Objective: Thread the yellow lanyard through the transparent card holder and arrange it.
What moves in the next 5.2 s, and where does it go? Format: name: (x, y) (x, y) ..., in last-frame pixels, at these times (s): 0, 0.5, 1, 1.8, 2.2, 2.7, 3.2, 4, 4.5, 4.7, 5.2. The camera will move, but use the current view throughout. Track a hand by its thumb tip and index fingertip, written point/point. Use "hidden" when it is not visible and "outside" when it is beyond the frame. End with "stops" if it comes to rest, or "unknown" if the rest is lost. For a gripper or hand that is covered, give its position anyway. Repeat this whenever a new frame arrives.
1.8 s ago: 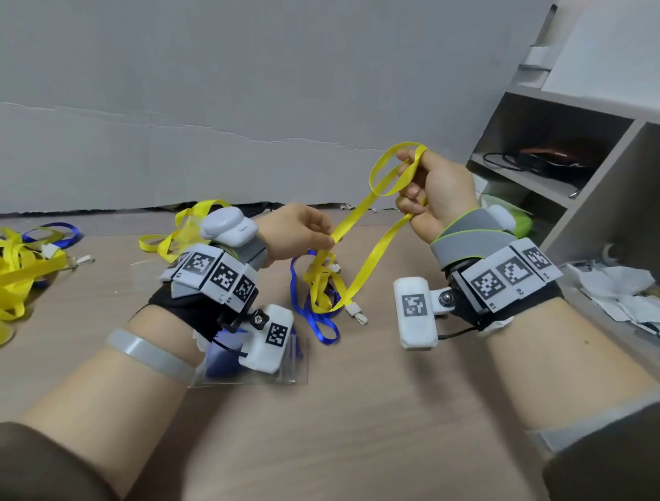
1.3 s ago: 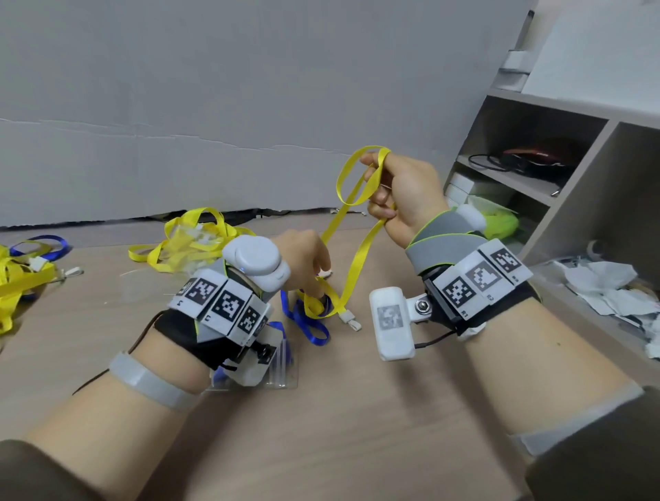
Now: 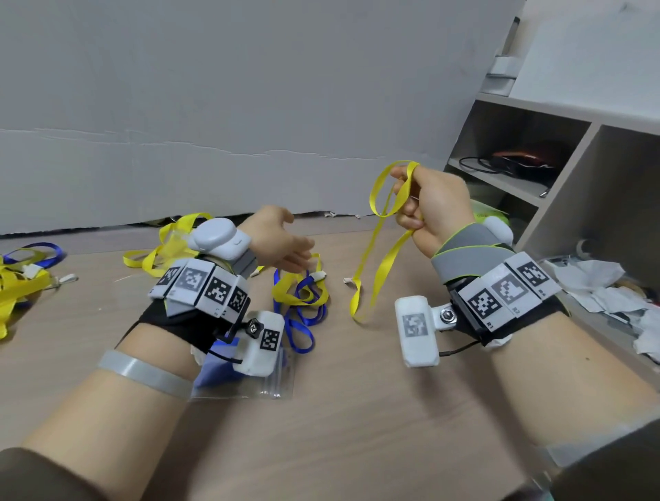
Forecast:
yellow lanyard: (384, 232) (358, 212) (358, 223) (329, 275) (330, 296) (308, 220) (334, 245) (382, 272) stops
left hand: (314, 245)/(296, 225) (339, 280)/(347, 280) (295, 226)/(292, 249) (275, 227)/(285, 237) (282, 226)/(288, 236) (279, 216)/(282, 223) (287, 219)/(278, 245) (304, 239)/(297, 257) (308, 249)/(303, 262) (312, 255)/(300, 266) (306, 261)/(301, 270)
right hand: (403, 180)/(392, 175) (375, 142)/(365, 145) (397, 229)/(404, 225) (367, 232)/(370, 234) (308, 242)/(307, 241) (329, 231)/(329, 205) (390, 246)/(388, 238) (307, 234)/(302, 246) (315, 254)/(304, 251) (313, 255)/(307, 252) (308, 255)/(306, 257)

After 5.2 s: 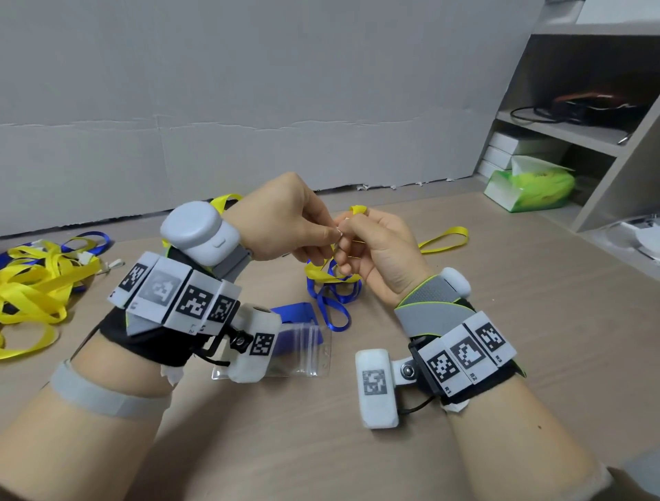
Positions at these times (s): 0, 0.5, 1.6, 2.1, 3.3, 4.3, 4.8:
yellow lanyard: (424, 246) (420, 247) (344, 197) (337, 234) (345, 219) (345, 192) (358, 261)
transparent card holder: (280, 352) (280, 352) (280, 352) (277, 350) (307, 281) (306, 253) (302, 214)
left hand: (336, 234)/(332, 244) (339, 230)/(338, 235) (339, 210)/(349, 211) (308, 353)/(311, 319) (324, 237)/(343, 242) (309, 219)/(341, 227) (306, 214)/(317, 221)
right hand: (339, 228)/(336, 230) (345, 231)/(345, 244) (338, 227)/(340, 236) (340, 237)/(345, 247) (344, 243)/(347, 248) (341, 211)/(343, 216) (341, 186)/(348, 197)

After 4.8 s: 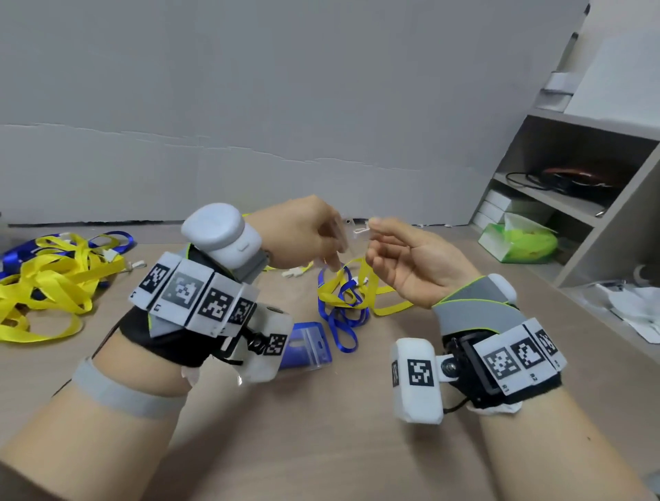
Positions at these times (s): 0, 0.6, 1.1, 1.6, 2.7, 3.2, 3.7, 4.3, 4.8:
yellow lanyard: (375, 289) (345, 233) (330, 231) (377, 226) (250, 252) (242, 236) stops
yellow lanyard: (338, 290) (338, 290) (338, 290) (338, 290) (330, 289) (366, 299) (397, 289) (429, 266) (429, 197)
blue lanyard: (341, 313) (341, 313) (341, 313) (341, 313) (341, 313) (382, 324) (419, 332) (424, 317) (424, 317)
transparent card holder: (335, 243) (312, 161) (245, 149) (349, 253) (244, 260) (242, 255) (239, 250) hidden hidden
left hand: (335, 243)/(344, 250) (313, 161)/(324, 157) (247, 168)/(242, 139) (346, 257)/(357, 230) (250, 242)/(244, 238) (337, 276)/(332, 254) (358, 251)/(354, 260) (415, 197)/(388, 218) (384, 152)/(382, 168)
right hand: (369, 223)/(374, 234) (362, 214)/(321, 252) (358, 277)/(343, 281) (377, 193)/(368, 186) (332, 310)/(323, 283) (378, 323)/(355, 296) (413, 337)/(394, 287) (407, 241)/(403, 194) (432, 239)/(433, 213)

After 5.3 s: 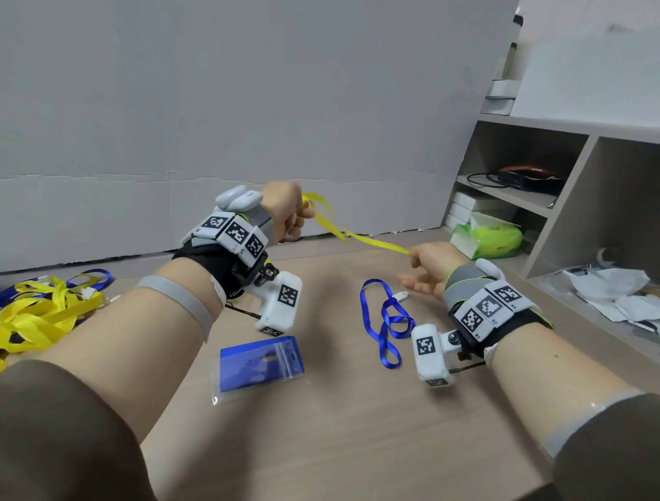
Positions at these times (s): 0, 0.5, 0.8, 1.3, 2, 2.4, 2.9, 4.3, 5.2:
yellow lanyard: (351, 234) (339, 281) (394, 276) (387, 281) (385, 281) (385, 281) (386, 281) (337, 257) (337, 259)
transparent card holder: (256, 374) (256, 374) (256, 374) (256, 374) (256, 374) (256, 374) (256, 374) (256, 374) (274, 319)
left hand: (289, 213)/(304, 209) (329, 245)/(325, 232) (319, 255)/(317, 256) (322, 266)/(311, 273) (312, 273)/(305, 283) (306, 274)/(308, 283) (310, 264)/(312, 274) (298, 313)/(290, 315) (295, 292)/(302, 295)
right hand: (415, 268)/(411, 260) (350, 245)/(349, 257) (321, 245)/(325, 252) (322, 261)/(329, 266) (308, 265)/(312, 276) (315, 265)/(317, 276) (318, 269)/(319, 276) (313, 281)/(320, 292) (316, 285)/(321, 294)

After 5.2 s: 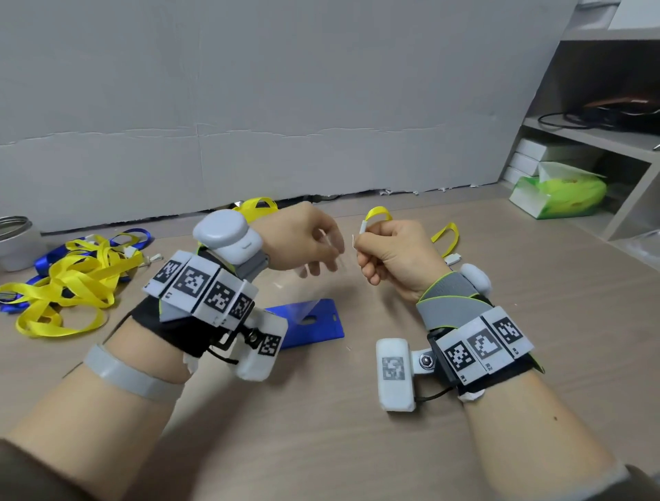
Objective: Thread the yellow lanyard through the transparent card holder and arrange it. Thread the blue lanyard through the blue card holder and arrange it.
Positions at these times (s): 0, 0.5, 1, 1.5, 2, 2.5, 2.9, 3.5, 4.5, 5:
yellow lanyard: (382, 214) (382, 215) (392, 216) (391, 205) (396, 185) (378, 241) (336, 220) (281, 218) (326, 205) (276, 232)
blue lanyard: (438, 256) (438, 256) (438, 256) (438, 256) (438, 256) (438, 256) (438, 256) (438, 256) (438, 256) (433, 268)
transparent card holder: (311, 279) (327, 271) (344, 247) (330, 261) (345, 210) (319, 202) (289, 150) (183, 144) (300, 202) (269, 226)
left hand: (333, 251)/(341, 254) (343, 235)/(355, 238) (350, 236)/(372, 232) (335, 229)/(354, 235) (348, 205)/(359, 212) (320, 200)/(333, 205) (293, 148)/(304, 153) (219, 168)/(202, 148) (312, 203)/(313, 185) (273, 204)/(274, 188)
right hand: (357, 244)/(362, 254) (358, 244)/(362, 250) (365, 231)/(368, 235) (362, 231)/(362, 236) (365, 205)/(368, 208) (374, 186)/(376, 200) (346, 207)/(345, 223) (314, 271)/(306, 277) (394, 201)/(384, 195) unknown

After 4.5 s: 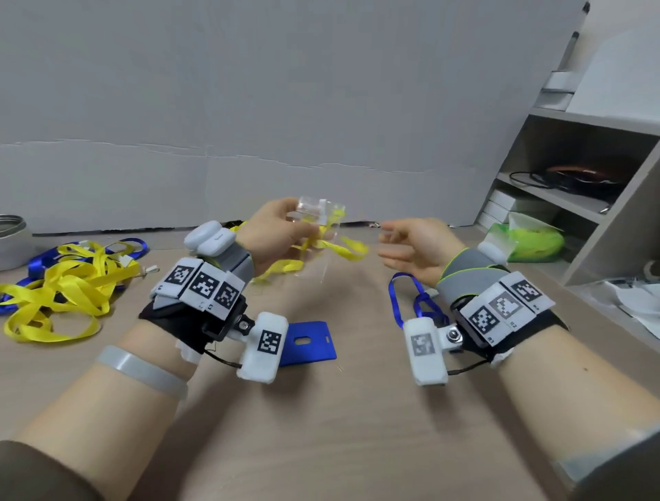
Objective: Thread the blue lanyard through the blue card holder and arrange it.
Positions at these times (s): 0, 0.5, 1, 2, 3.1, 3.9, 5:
yellow lanyard: (332, 236) (276, 254) (278, 252) (295, 259) stops
blue lanyard: (415, 301) (415, 305) (416, 310) (374, 279) (368, 274) (357, 203) (363, 269)
transparent card holder: (315, 232) (274, 249) (277, 270) hidden hidden hidden hidden
left hand: (318, 232)/(319, 216) (275, 228)/(277, 213) (271, 226)/(270, 211) (367, 259)/(360, 246) (342, 206)/(348, 215) (322, 196)/(331, 209) (328, 218)/(331, 224)

